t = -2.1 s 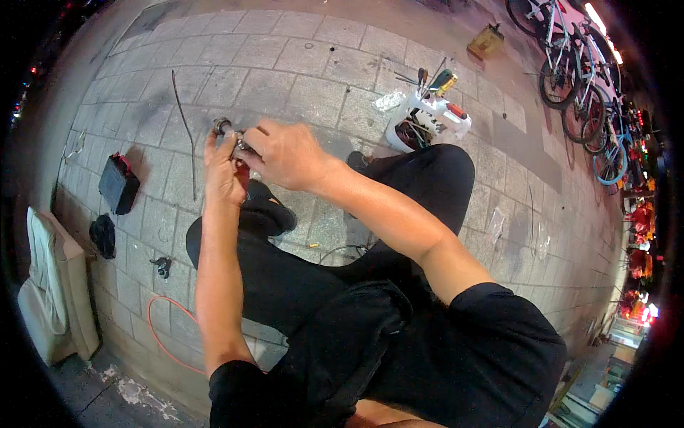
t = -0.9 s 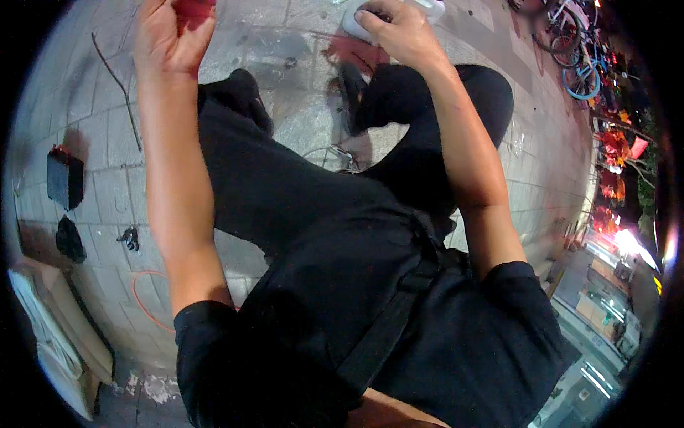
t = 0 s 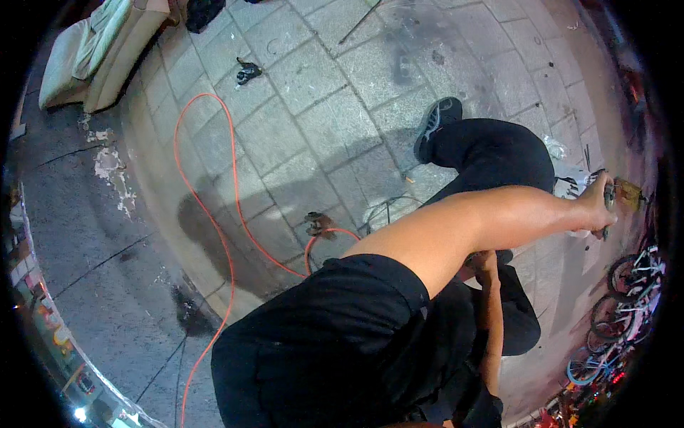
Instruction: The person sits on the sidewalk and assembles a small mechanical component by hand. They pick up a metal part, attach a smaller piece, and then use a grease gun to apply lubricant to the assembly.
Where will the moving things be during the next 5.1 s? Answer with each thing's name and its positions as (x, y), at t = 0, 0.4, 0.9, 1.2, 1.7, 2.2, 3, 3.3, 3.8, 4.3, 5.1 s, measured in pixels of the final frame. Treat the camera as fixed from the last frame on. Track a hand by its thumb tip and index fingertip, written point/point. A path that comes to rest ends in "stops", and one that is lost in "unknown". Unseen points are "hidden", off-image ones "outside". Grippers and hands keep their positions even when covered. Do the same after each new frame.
metal axle spindle with bearings: (608, 203) (609, 202) (585, 154) (571, 101) (596, 125) (604, 130) (608, 140) (604, 130) (596, 115) (594, 97) (585, 41)
small metal wire stool: (390, 214) (393, 212) (430, 229) (413, 211) (386, 224) (408, 163) (391, 170) stops
left hand: (612, 222)/(610, 188) (612, 215)/(609, 179) (594, 172)/(585, 132) (579, 97)/(574, 93) (598, 117)/(597, 120) (610, 134)/(608, 137) (613, 148)/(611, 151) (614, 134)/(613, 137) (606, 123)/(604, 124) (605, 94)/(603, 99) (587, 34)/(588, 40)
right hand: (471, 252)/(469, 251) (450, 243)/(450, 244) (425, 238)/(421, 248) (427, 240)/(425, 250) (387, 249)/(388, 254) (426, 149)/(420, 151) (457, 303)/(467, 291) (451, 297)/(461, 287) (476, 266)/(479, 250) (552, 206)/(552, 203) (585, 220)/(587, 224)

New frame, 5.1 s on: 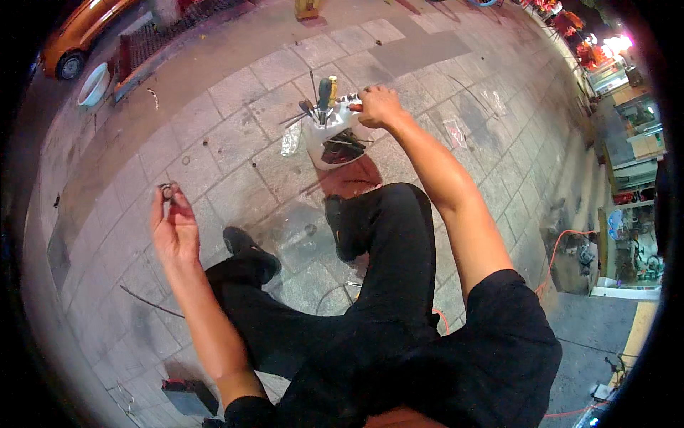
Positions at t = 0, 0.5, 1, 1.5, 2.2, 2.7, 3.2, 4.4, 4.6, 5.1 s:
metal axle spindle with bearings: (167, 193) (169, 177) (178, 215) (149, 227) (138, 199) (146, 134) outside outside stops
white plastic jug of tools: (335, 134) (336, 138) (361, 142) (371, 118) (371, 118) (371, 118) (371, 118) hidden hidden hidden
metal bearing cup: (310, 229) (310, 229) (310, 229) (310, 229) (242, 214) (287, 168) (305, 51) hidden hidden outside
thin metal lock ring: (186, 159) (186, 159) (186, 159) (186, 159) hidden hidden hidden hidden hidden outside
left hand: (158, 192)/(164, 188) (160, 178)/(165, 175) (165, 215)/(171, 212) (134, 231)/(146, 223) (136, 198)/(134, 202) (141, 127)/(144, 139) outside outside outside outside
right hand: (361, 110)/(363, 99) (354, 121)/(356, 116) (357, 126)/(364, 120) (208, 162)/(209, 160) (219, 208)/(224, 204) (228, 122)/(247, 120) outside/(298, 5) (372, 55)/(377, 56) (378, 58)/(383, 60) outside

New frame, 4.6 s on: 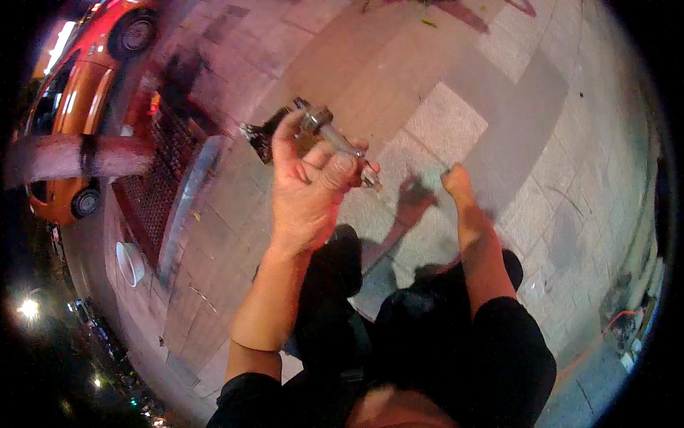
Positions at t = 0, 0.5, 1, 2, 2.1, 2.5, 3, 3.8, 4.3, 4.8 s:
metal axle spindle with bearings: (336, 139) (324, 118) (349, 122) (346, 124) (349, 126) (348, 126) (351, 121) (347, 120) (352, 115) (355, 117)
metal bearing cup: hidden (377, 134) (358, 114) (363, 113) (366, 114) (375, 119) (370, 117) (375, 119) (380, 113) (384, 120)
thin metal lock ring: hidden (427, 166) (405, 150) (381, 135) (372, 137) (381, 140) (378, 135) (375, 141) (388, 129) (397, 131)
left hand: (348, 158)/(309, 113) (333, 123)/(299, 103) (350, 129)/(307, 105) (344, 123)/(333, 115) (351, 128)/(333, 112) (351, 124)/(326, 109) (353, 127)/(316, 103) (358, 125)/(313, 101) (368, 126)/(319, 97) (372, 121)/(324, 102)
right hand: (447, 170)/(453, 167) (387, 166)/(398, 130) (371, 150)/(381, 111) (394, 127)/(391, 101) (392, 129)/(382, 111) (387, 154)/(387, 118) (379, 155)/(389, 111) (383, 154)/(384, 108) (386, 150)/(398, 107) (397, 145)/(390, 116)

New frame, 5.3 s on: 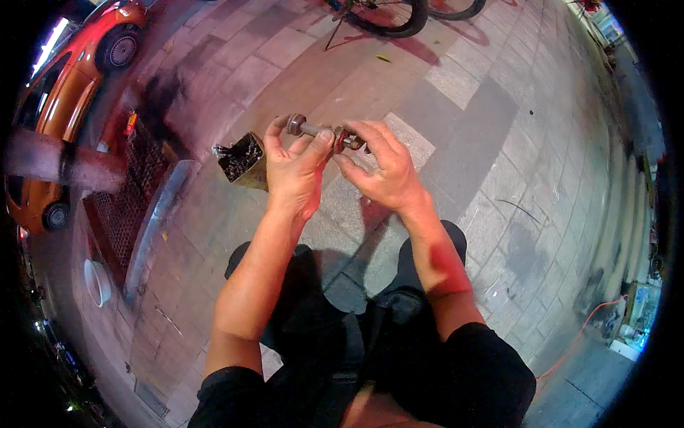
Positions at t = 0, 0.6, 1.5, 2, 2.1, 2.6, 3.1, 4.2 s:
metal axle spindle with bearings: (321, 132) (323, 133) (315, 147) (355, 203) (327, 256) outside outside outside
metal bearing cup: (339, 139) (342, 141) hidden hidden hidden hidden hidden outside
thin metal lock ring: (343, 140) (345, 143) hidden hidden hidden hidden hidden outside
left hand: (329, 135)/(292, 117) (332, 133)/(298, 118) (325, 148)/(289, 132) (356, 222)/(323, 193) (352, 279)/(310, 238) outside outside outside
right hand: (346, 161)/(350, 123) (352, 158)/(353, 127) (337, 149)/(347, 132) (375, 171)/(382, 177) (363, 185)/(373, 196) outside (276, 408)/(276, 400) outside

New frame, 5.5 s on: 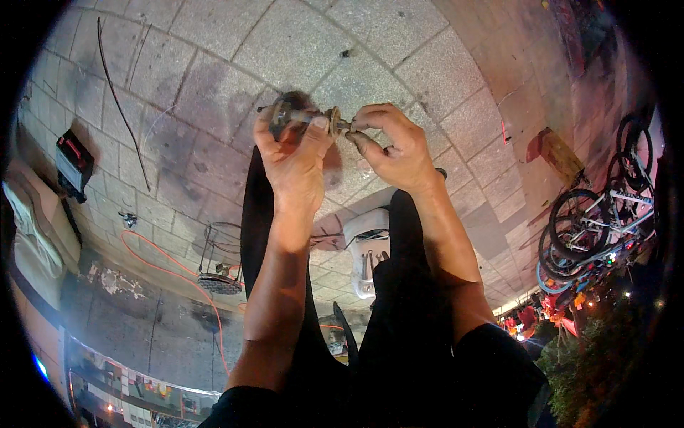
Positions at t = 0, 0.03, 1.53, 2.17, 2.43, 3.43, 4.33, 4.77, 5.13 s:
metal axle spindle with bearings: (308, 117) (308, 117) (320, 113) (324, 115) (326, 114) (333, 116) (296, 115) (300, 126) (323, 162)
metal bearing cup: (333, 121) (333, 121) (347, 120) (351, 123) (354, 124) (359, 126) (323, 122) (308, 149) (306, 187)
thin metal lock ring: (337, 121) (337, 121) (351, 120) (356, 123) (358, 124) (362, 126) (326, 124) (309, 153) hidden
small dark nut: (351, 126) (352, 127) (363, 127) (368, 128) (369, 130) (374, 134) (336, 158) (316, 171) (294, 201)
left hand: (318, 124)/(282, 106) (320, 124)/(283, 105) (340, 120)/(294, 100) (344, 122)/(297, 100) (349, 122)/(301, 101) (354, 125)/(306, 101) (312, 118)/(272, 101) (279, 132)/(285, 99) (308, 143)/(335, 126)
right hand: (359, 138)/(362, 124) (359, 138)/(363, 123) (371, 139)/(371, 123) (372, 140)/(374, 127) (374, 142)/(376, 128) (382, 131)/(375, 145) (351, 122)/(353, 131) (330, 149)/(331, 133) (373, 129)/(363, 120)

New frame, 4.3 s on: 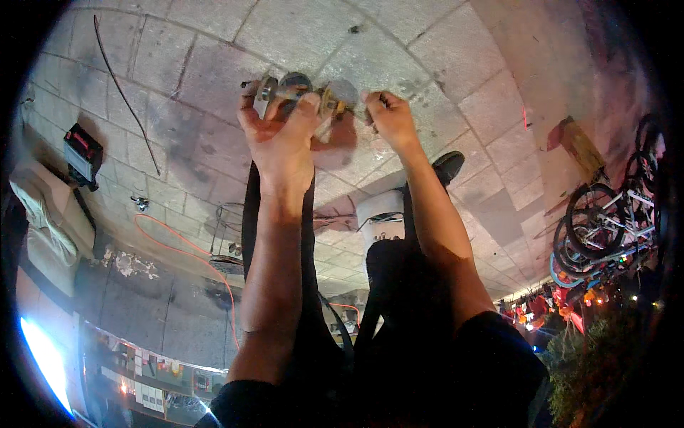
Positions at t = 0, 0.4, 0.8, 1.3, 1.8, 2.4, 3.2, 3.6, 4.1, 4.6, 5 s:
metal axle spindle with bearings: (297, 96) (300, 109) (325, 148) (374, 169) (390, 171) (401, 181) (397, 187) (398, 187) (398, 185) (399, 179) (396, 164)
metal bearing cup: (327, 104) (309, 134) (306, 175) (347, 187) (362, 193) (361, 198) (360, 204) hidden hidden hidden hidden
thin metal lock ring: (330, 105) (311, 138) hidden hidden hidden hidden hidden hidden hidden hidden hidden
small dark nut: (341, 143) (318, 158) (293, 191) (331, 200) hidden hidden hidden hidden hidden hidden hidden
small dark nut: hidden hidden (377, 108) (417, 138) (430, 155) (441, 173) (441, 175) (441, 176) (438, 170) (438, 166) (430, 147)
left hand: (314, 100)/(271, 82) (276, 116)/(284, 79) (307, 129)/(339, 108) (372, 145)/(389, 133) (394, 174)/(404, 148) (405, 197)/(417, 159) (392, 186)/(392, 188) (396, 193)/(393, 189) (395, 191)/(393, 181) (396, 189)/(392, 178) (396, 175)/(392, 166)
right hand: (363, 102)/(364, 110) (342, 128)/(343, 112) (383, 110)/(372, 100) (422, 149)/(416, 129) (432, 165)/(429, 150) (447, 185)/(447, 166) (451, 186)/(450, 171) (448, 183)/(453, 176) (442, 178)/(445, 170) (454, 153)/(449, 155) (448, 135)/(450, 145)

